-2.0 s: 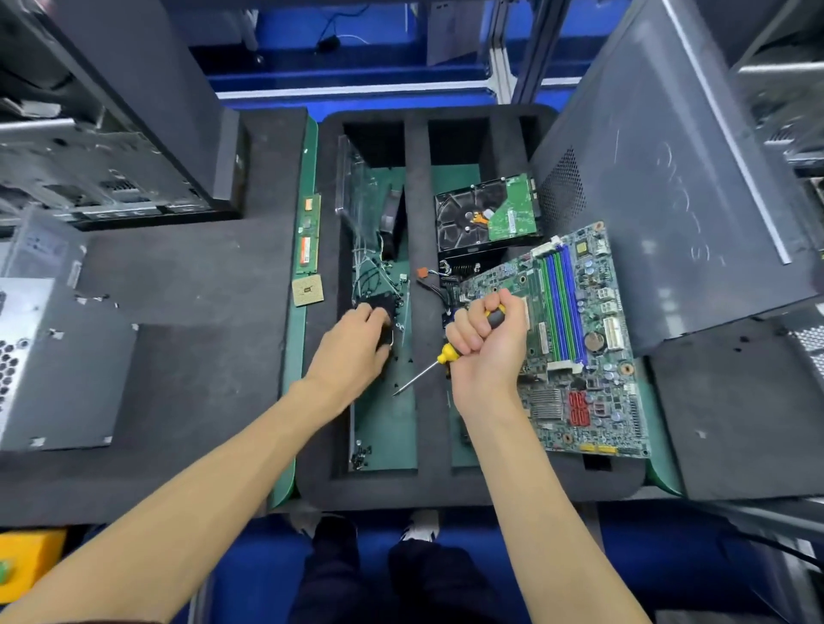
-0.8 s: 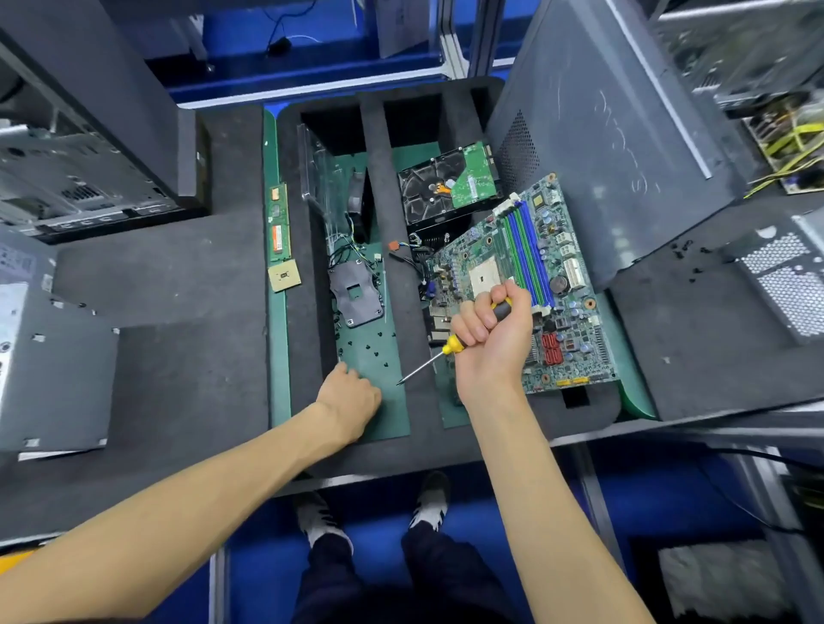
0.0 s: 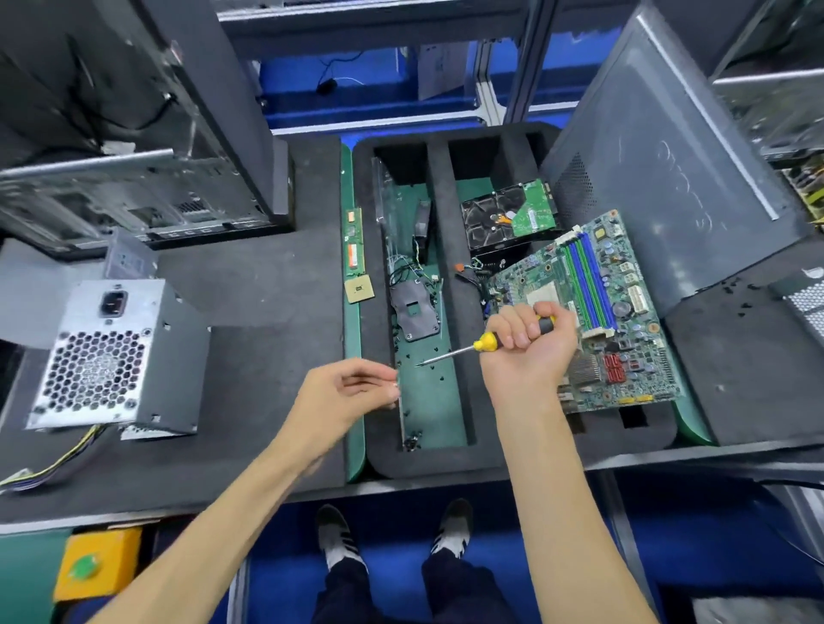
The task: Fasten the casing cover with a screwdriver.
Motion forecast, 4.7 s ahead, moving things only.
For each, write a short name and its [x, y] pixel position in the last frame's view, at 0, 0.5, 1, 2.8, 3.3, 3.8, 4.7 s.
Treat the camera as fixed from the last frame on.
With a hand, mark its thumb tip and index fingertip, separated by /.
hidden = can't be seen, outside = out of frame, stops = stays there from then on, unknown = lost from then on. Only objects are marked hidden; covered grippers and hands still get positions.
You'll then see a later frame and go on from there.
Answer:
yellow and black screwdriver: [487, 342] [416, 336] [487, 350] [365, 293] [280, 300] [178, 308] [43, 298]
silver power supply unit: [122, 356] [122, 356] [122, 356] [122, 356] [122, 356] [122, 356] [144, 356]
small black screw: [398, 385] [336, 385] [401, 375] [261, 321] [122, 361] [106, 359] [20, 348]
left hand: [397, 397]/[396, 380] [338, 398]/[335, 384] [390, 377]/[398, 369] [253, 324]/[265, 310] [123, 368]/[113, 358] [19, 334]/[1, 318] [79, 378]/[72, 353]
right hand: [528, 306]/[541, 325] [462, 291]/[468, 311] [536, 309]/[543, 327] [419, 243]/[421, 268] unknown

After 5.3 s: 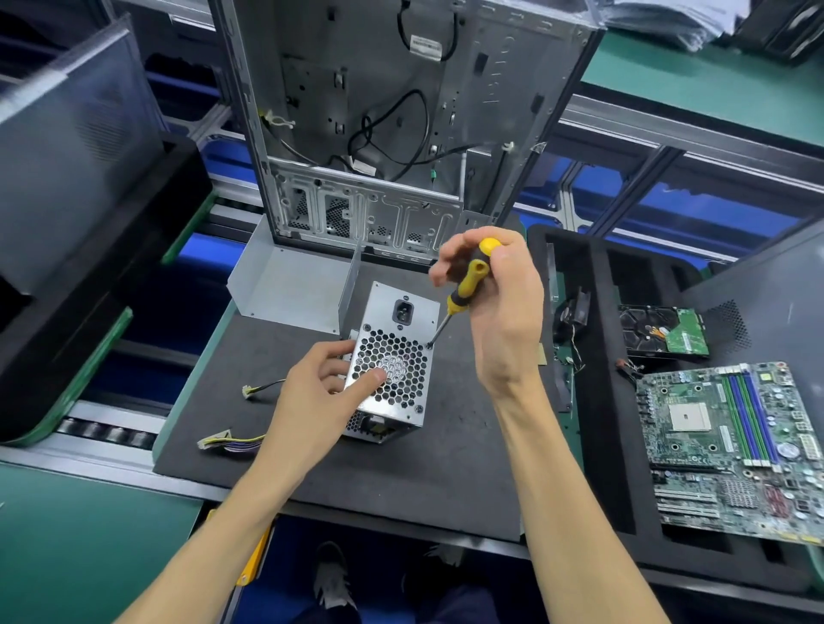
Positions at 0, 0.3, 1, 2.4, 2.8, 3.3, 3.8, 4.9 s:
yellow and black screwdriver: [457, 301] [454, 301] [455, 303] [447, 303] [450, 308] [445, 305] [455, 314] [441, 290]
left hand: [381, 370]/[361, 343] [381, 371]/[361, 343] [379, 369]/[358, 341] [380, 368]/[359, 342] [381, 369]/[360, 343] [380, 369]/[356, 342] [382, 369]/[378, 354] [380, 372]/[367, 335]
right hand: [485, 245]/[465, 242] [488, 246]/[455, 228] [475, 251]/[456, 234] [463, 250]/[455, 245] [482, 251]/[434, 243] [460, 247]/[445, 241] [474, 255]/[456, 288] [494, 232]/[501, 272]

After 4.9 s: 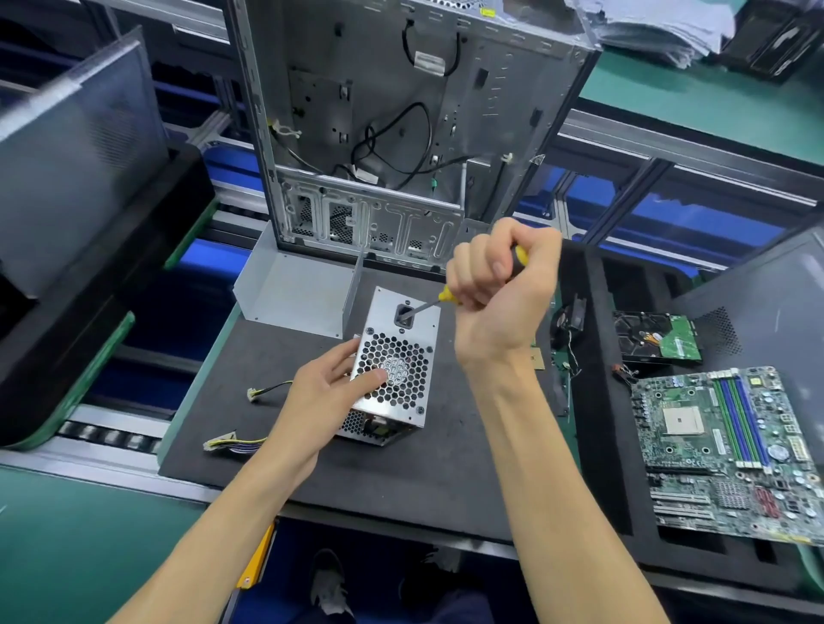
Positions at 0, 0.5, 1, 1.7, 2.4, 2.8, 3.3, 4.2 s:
yellow and black screwdriver: [448, 295] [400, 299] [394, 295] [376, 289] [381, 292] [381, 291] [378, 288] [371, 290]
right hand: [499, 240]/[506, 277] [428, 238]/[439, 276] [410, 234]/[428, 270] [365, 232]/[399, 248] [396, 228]/[401, 264] [375, 231]/[345, 243] [383, 191]/[399, 248] [354, 212]/[391, 254]

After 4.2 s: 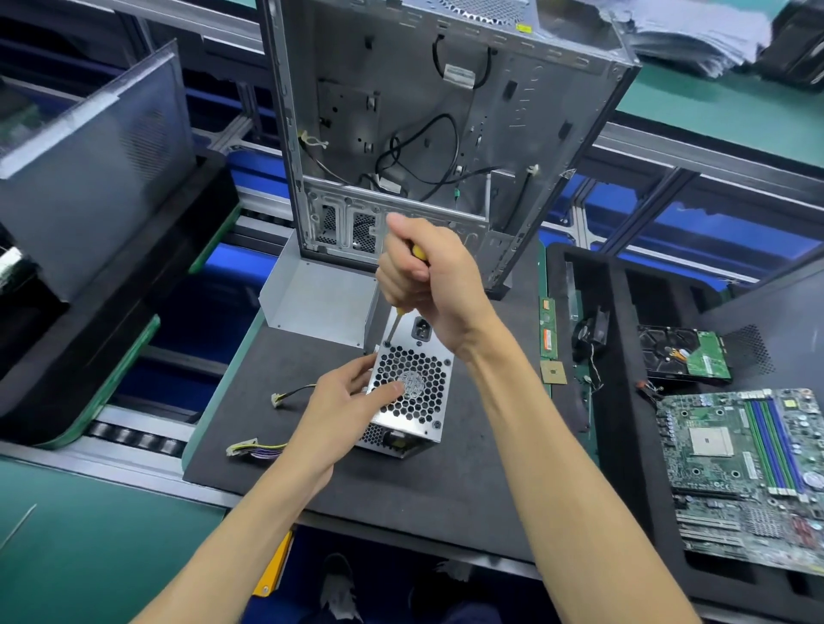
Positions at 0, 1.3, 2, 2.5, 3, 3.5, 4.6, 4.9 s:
yellow and black screwdriver: [402, 308] [407, 312] [411, 309] [394, 303] [403, 292] [405, 303] [412, 318] [401, 330]
right hand: [386, 229]/[424, 273] [425, 246]/[424, 280] [374, 239]/[411, 311] [395, 244]/[367, 260] [383, 282]/[389, 263] [393, 280]/[416, 270] [425, 309]/[416, 306] [407, 305]/[429, 296]

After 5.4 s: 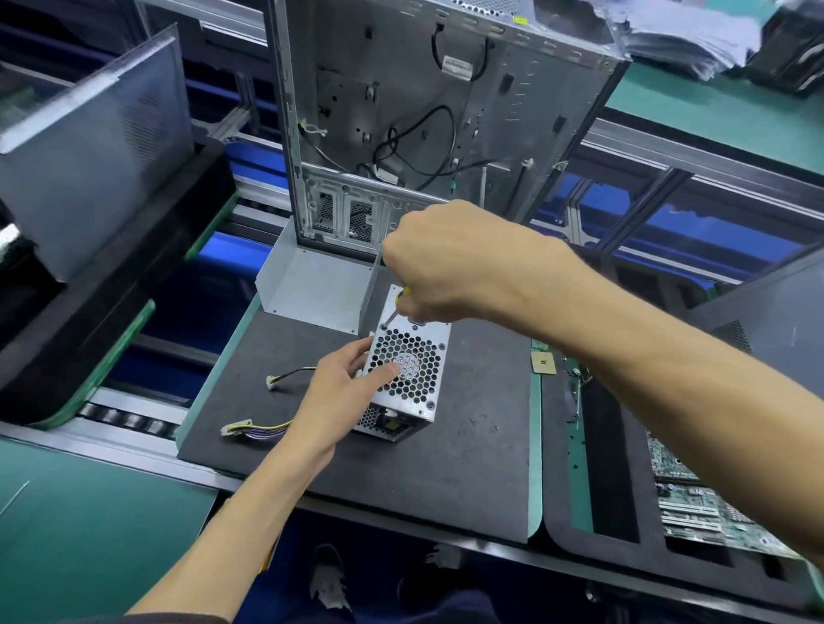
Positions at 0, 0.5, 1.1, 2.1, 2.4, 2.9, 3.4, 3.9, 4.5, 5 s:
yellow and black screwdriver: [402, 300] [406, 300] [404, 305] [411, 288] [400, 300] [402, 297] [401, 300] [404, 354] [406, 349] [413, 348]
left hand: [394, 368]/[386, 340] [394, 365]/[384, 337] [390, 365]/[382, 337] [399, 369]/[399, 342] [396, 365]/[398, 338] [395, 365]/[388, 347] [391, 397]/[384, 366] [395, 402]/[397, 379] [395, 400]/[394, 375] [394, 400]/[393, 373]
right hand: [421, 293]/[433, 278] [425, 290]/[432, 280] [403, 302]/[428, 308] [417, 275]/[425, 269] [407, 280]/[432, 280] [409, 289]/[417, 279] [407, 296]/[421, 291] [410, 353]/[415, 345] [415, 345]/[402, 340] [411, 355]/[416, 345]

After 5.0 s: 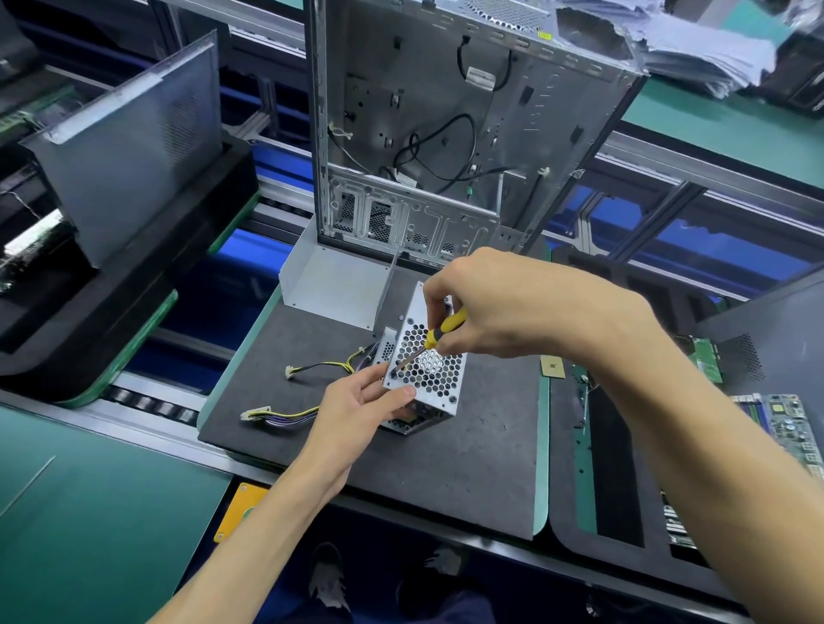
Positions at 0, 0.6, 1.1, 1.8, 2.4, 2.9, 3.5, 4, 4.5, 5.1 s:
yellow and black screwdriver: [434, 337] [435, 342] [437, 345] [423, 345] [418, 347] [416, 349] [413, 353] [428, 358] [465, 367] [471, 369]
silver power supply unit: [425, 364] [424, 364] [422, 367] [426, 372] [421, 372] [423, 369] [417, 375] [422, 374] [444, 377] [453, 384]
left hand: [410, 390]/[409, 365] [411, 390]/[412, 367] [412, 390]/[412, 367] [415, 392]/[420, 370] [410, 389]/[414, 371] [408, 389]/[411, 373] [403, 391]/[409, 373] [412, 389]/[417, 371] [440, 398]/[442, 370] [446, 401]/[462, 375]
right hand: [431, 343]/[437, 333] [435, 344]/[438, 338] [435, 346]/[440, 339] [434, 327]/[452, 329] [433, 320]/[418, 327] [419, 339]/[456, 345] [413, 334]/[447, 342] [441, 345]/[469, 353] [476, 334]/[495, 343] [481, 350]/[506, 355]

